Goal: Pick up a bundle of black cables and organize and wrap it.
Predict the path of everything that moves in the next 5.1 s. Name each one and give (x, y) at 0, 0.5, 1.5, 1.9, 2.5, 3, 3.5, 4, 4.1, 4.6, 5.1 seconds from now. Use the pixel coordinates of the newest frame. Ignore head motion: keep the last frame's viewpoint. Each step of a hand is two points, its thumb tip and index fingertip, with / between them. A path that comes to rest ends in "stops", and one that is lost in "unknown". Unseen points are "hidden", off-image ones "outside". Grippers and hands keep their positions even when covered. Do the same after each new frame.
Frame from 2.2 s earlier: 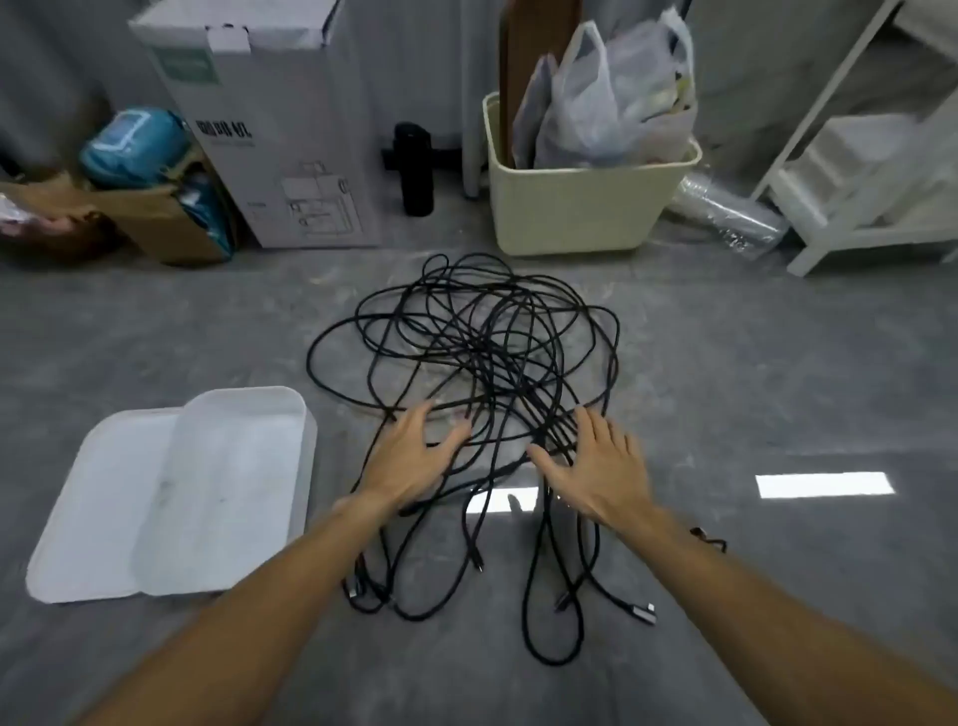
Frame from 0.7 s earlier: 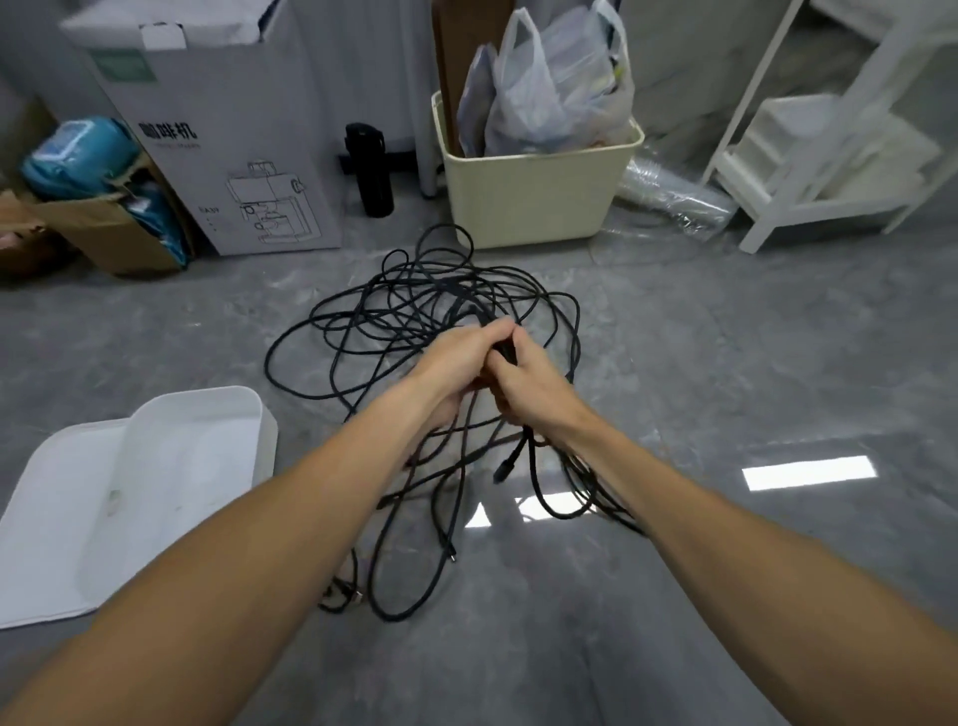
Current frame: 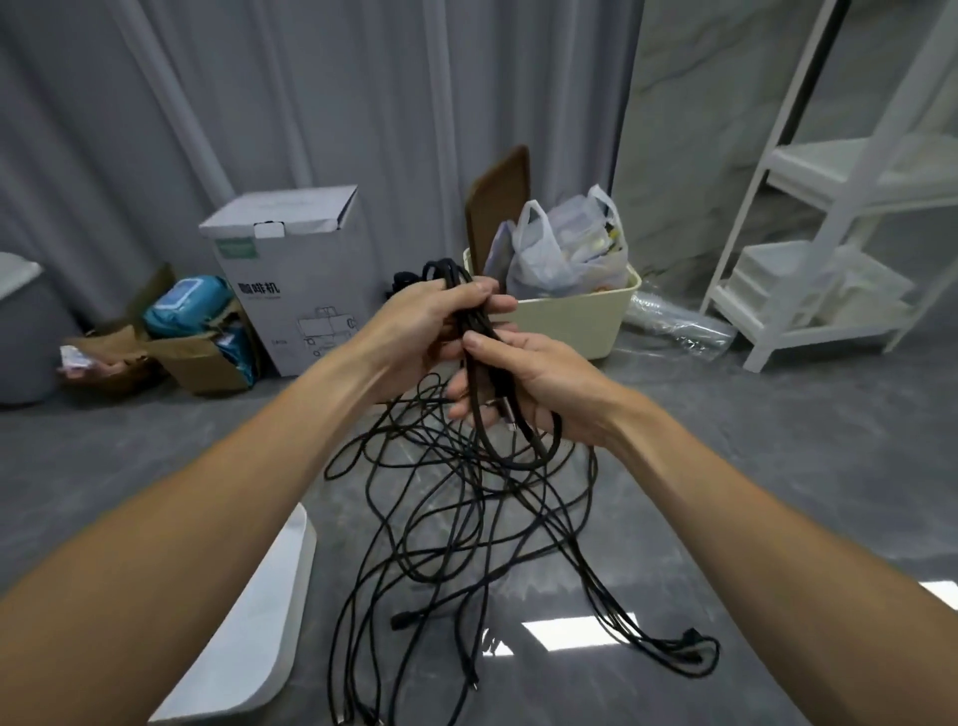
long black cable: (486, 367) (453, 262) hidden hidden hidden hidden hidden hidden hidden hidden hidden
left hand: (488, 285)/(499, 289) (466, 132)/(481, 184) unknown
right hand: (462, 339)/(441, 356) (427, 230)/(420, 271) unknown

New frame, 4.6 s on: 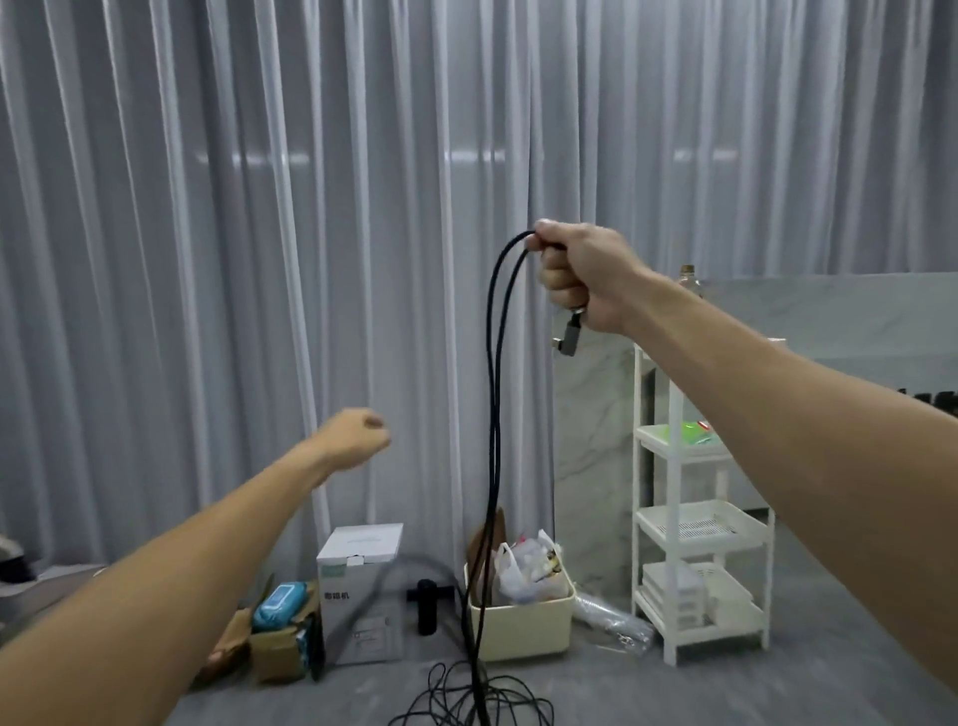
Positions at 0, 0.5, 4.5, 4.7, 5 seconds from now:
long black cable: (501, 314) (461, 346) outside outside outside
left hand: (383, 438)/(387, 437) (488, 319)/(512, 303) unknown
right hand: (543, 228)/(537, 246) (493, 288)/(479, 318) outside outside outside

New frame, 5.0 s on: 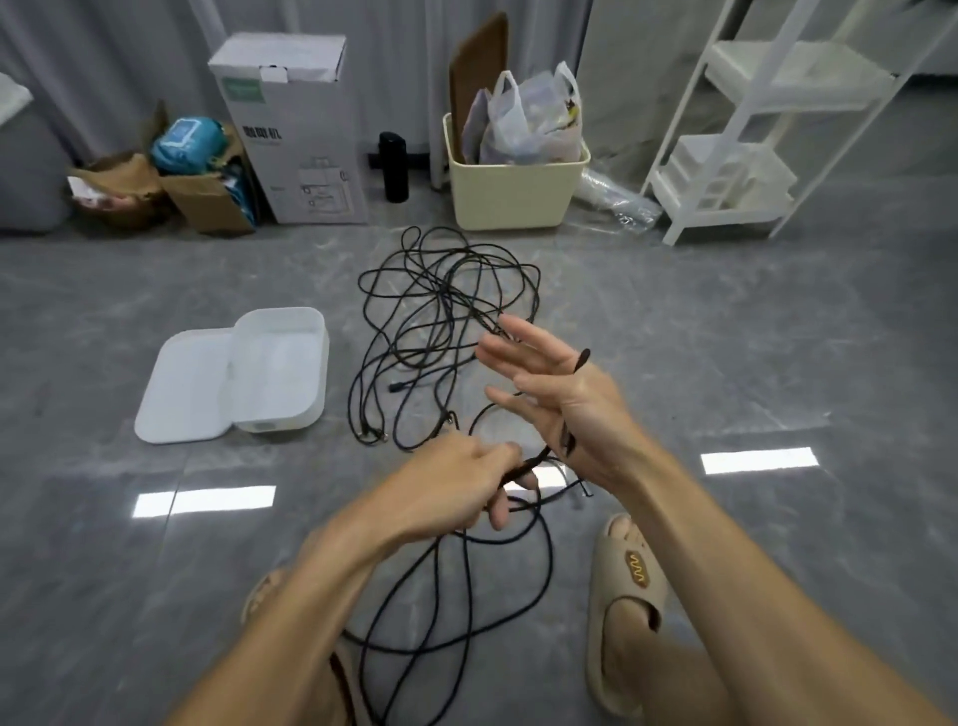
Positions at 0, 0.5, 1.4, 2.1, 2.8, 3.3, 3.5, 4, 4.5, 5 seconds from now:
long black cable: (524, 472) (524, 480) (571, 455) (582, 438) (552, 483) (561, 472) (569, 455) (589, 414) (580, 437) (537, 498)
left hand: (518, 448)/(534, 501) (529, 474)/(506, 457) (521, 398)/(551, 402) (504, 394)/(561, 480) (526, 459)/(518, 467) (522, 408)/(546, 413) (536, 416)/(554, 397) (497, 390)/(576, 448) (545, 444)/(552, 474) (549, 459)/(515, 452)
right hand: (511, 386)/(495, 324) (487, 402)/(422, 464) (531, 359)/(425, 398) (560, 328)/(531, 316) (512, 369)/(452, 522) (537, 351)/(414, 480) (569, 322)/(429, 404) (630, 296)/(527, 302) (571, 324)/(504, 358) (494, 380)/(430, 543)

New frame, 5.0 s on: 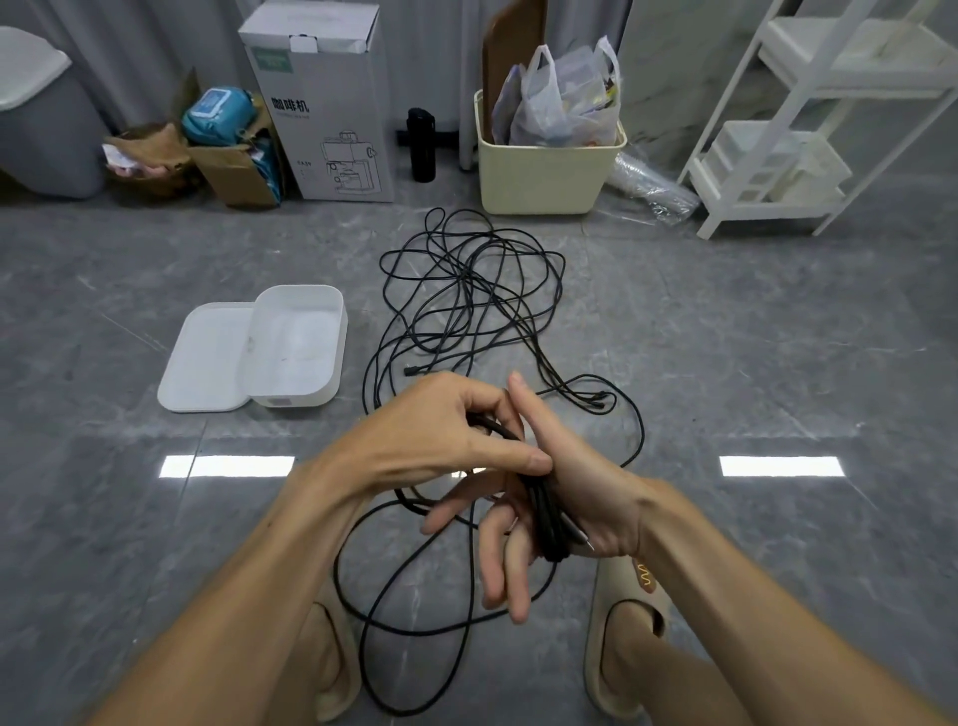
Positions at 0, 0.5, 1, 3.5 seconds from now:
long black cable: (542, 501) (562, 480) (596, 419) (612, 389)
right hand: (504, 375)/(429, 538) (540, 342)/(402, 419) (605, 302)/(509, 301) (645, 291)/(594, 277)

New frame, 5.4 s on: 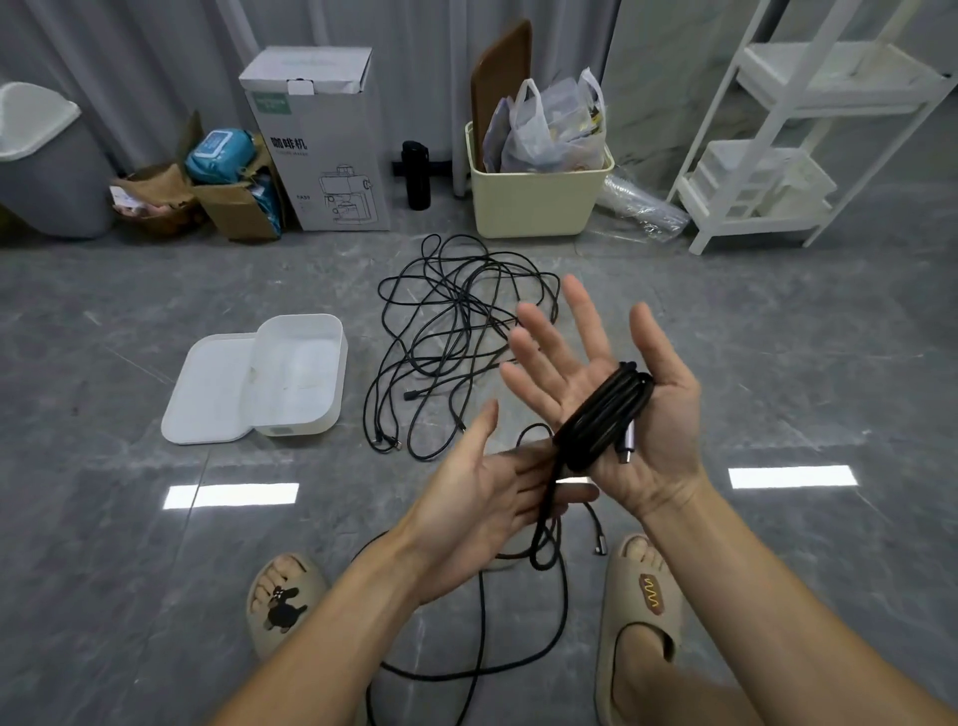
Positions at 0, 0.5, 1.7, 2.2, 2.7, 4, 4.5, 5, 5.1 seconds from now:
long black cable: (602, 419) (610, 407) (547, 518) (568, 459) (584, 415) (549, 491) (599, 444) hidden hidden
left hand: (506, 404)/(576, 448) (506, 400)/(585, 472) unknown
right hand: (595, 319)/(543, 310) (598, 318)/(567, 296) (469, 423)/(377, 461) unknown

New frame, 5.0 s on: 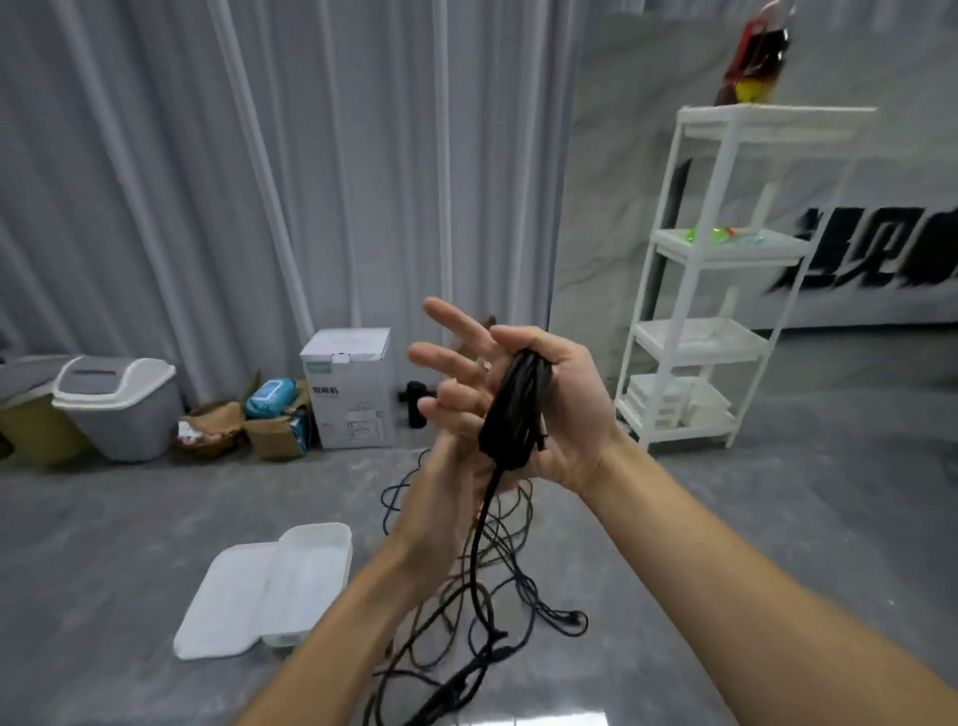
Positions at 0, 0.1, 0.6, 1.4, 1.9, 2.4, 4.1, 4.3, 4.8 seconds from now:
long black cable: (513, 412) (515, 370) (580, 311) (742, 460) (599, 484) (576, 439) (654, 563) (602, 501) (677, 446)
left hand: (458, 436)/(505, 449) (456, 420)/(488, 426) (494, 372)/(571, 428) (649, 318)/(638, 331) (502, 446)/(610, 474) (507, 478)/(600, 524) (569, 512)/(581, 547) (570, 559)/(606, 609) (578, 642)/(604, 657)
right hand: (487, 334)/(420, 307) (491, 277)/(427, 246) (540, 220)/(488, 176) (619, 199)/(483, 640) (539, 354)/(353, 316) (538, 350)/(469, 284) (587, 434)/(375, 335) (583, 376)/(455, 257) (542, 407)/(565, 227)

